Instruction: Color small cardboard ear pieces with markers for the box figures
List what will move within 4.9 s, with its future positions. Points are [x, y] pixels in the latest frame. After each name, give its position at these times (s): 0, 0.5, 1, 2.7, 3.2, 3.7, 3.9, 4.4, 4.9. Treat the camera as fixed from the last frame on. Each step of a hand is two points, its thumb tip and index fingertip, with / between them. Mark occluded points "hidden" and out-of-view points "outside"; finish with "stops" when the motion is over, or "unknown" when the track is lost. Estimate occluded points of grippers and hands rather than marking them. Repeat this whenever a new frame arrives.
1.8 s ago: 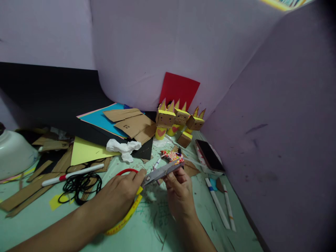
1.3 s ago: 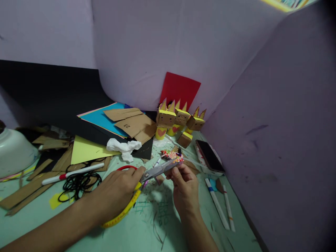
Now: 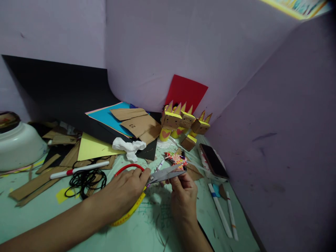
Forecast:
scissors with red and yellow handles: [148, 181] [147, 180] [145, 177] hidden [150, 178] [150, 180] [150, 181] [150, 181] [137, 162]
left hand: [133, 183]/[150, 178] [134, 183]/[146, 180] [143, 181]/[149, 178] unknown
right hand: [172, 174]/[170, 176] [171, 173]/[170, 179] [174, 171]/[173, 174] [171, 170]/[171, 169] [170, 172]/[168, 171] [169, 175]/[168, 174] [169, 176]/[168, 175] [169, 175]/[167, 175] [166, 173]/[165, 173]

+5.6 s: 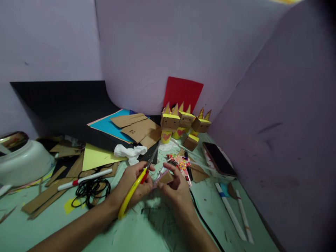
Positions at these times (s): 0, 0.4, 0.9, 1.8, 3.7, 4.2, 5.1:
scissors with red and yellow handles: [145, 171] [144, 169] [153, 184] [155, 186] [153, 185] [152, 185] hidden
triangular cardboard ear piece: [166, 178] [170, 173] [183, 167] [181, 170] [183, 173] [183, 174] [177, 177]
left hand: [154, 184]/[154, 173] [155, 177]/[153, 170] [145, 192]/[158, 179] [145, 201]/[159, 179] [141, 191]/[155, 178] [140, 191]/[154, 181] unknown
right hand: [158, 185]/[163, 165] [165, 177]/[166, 172] [181, 169]/[183, 167] [178, 174]/[180, 168] [177, 175]/[178, 170] [176, 175]/[177, 169] [175, 177]/[171, 175]

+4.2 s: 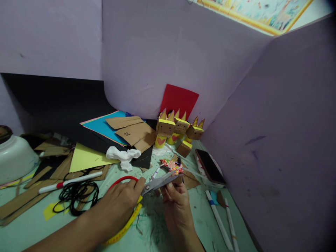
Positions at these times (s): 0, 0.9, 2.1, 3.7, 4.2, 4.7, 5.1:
scissors with red and yellow handles: [143, 191] hidden [142, 192] [141, 194] [118, 164] [118, 166] [112, 169]
triangular cardboard ear piece: [175, 181] [169, 183] hidden [166, 184] [167, 179] [170, 175] [160, 178]
right hand: [168, 181]/[170, 175] [167, 183]/[163, 181] [164, 185]/[162, 186] [162, 184]/[160, 188] [169, 178]/[170, 180] [172, 176]/[172, 175] [160, 183]/[162, 182]

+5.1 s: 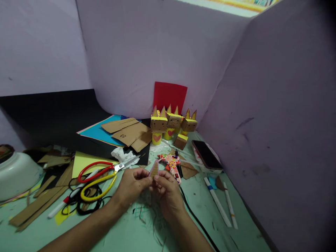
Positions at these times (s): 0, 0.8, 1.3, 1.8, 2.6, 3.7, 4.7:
triangular cardboard ear piece: [154, 172] [135, 162] [135, 161] [145, 176] [148, 179] [149, 187] [151, 186]
white marker with purple tip: [147, 173] [147, 173] [148, 177] [171, 170] [180, 173] [168, 179] [172, 176]
left hand: [156, 180]/[154, 182] [136, 170]/[132, 168] [135, 169]/[131, 169] [145, 184]/[141, 185] [147, 186]/[144, 188] [151, 191]/[146, 193] [150, 192]/[146, 194]
right hand: [154, 175]/[157, 175] [182, 174]/[180, 174] [153, 169]/[156, 169] [184, 161]/[184, 167] [187, 168]/[184, 169] [164, 182]/[161, 181] [170, 175]/[168, 177]

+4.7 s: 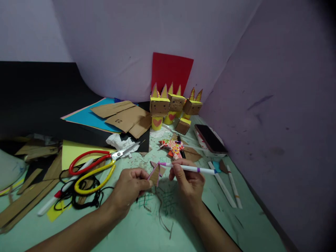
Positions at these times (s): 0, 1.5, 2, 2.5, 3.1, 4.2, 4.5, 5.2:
triangular cardboard ear piece: [154, 175] [154, 174] [153, 172] [151, 170] [142, 159] stops
triangular cardboard ear piece: [161, 170] [161, 170] [161, 170] [161, 170] [161, 170] [150, 166] [152, 170] [149, 169]
white marker with purple tip: [187, 168] [189, 170] [187, 171] [185, 172] [183, 170] [165, 175] [172, 170] [198, 163]
left hand: [154, 182]/[149, 184] [152, 181]/[148, 182] [151, 180]/[147, 181] [151, 177]/[145, 179] [142, 166]/[138, 169] [152, 169]/[154, 170] [153, 169]/[151, 180] [153, 173]/[153, 186]
right hand: [176, 163]/[173, 165] [177, 166]/[173, 168] [175, 168]/[171, 174] [173, 171]/[170, 176] [172, 164]/[168, 159] [152, 179]/[158, 167] [158, 172]/[166, 161] [189, 159]/[185, 153]

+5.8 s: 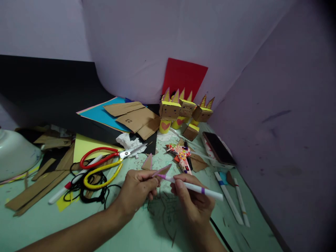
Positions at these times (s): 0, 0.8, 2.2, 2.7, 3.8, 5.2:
white marker with purple tip: [190, 186] [196, 182] [202, 182] [203, 182] [201, 183] [197, 181]
left hand: [163, 179]/[165, 185] [163, 178]/[163, 186] [163, 177]/[164, 183] [163, 177]/[164, 183] [162, 181]/[158, 184] [161, 179]/[157, 187]
right hand: [179, 181]/[174, 183] [183, 175]/[178, 177] [189, 174]/[183, 175] [188, 174]/[184, 173] [187, 175]/[182, 175] [183, 177]/[181, 171]

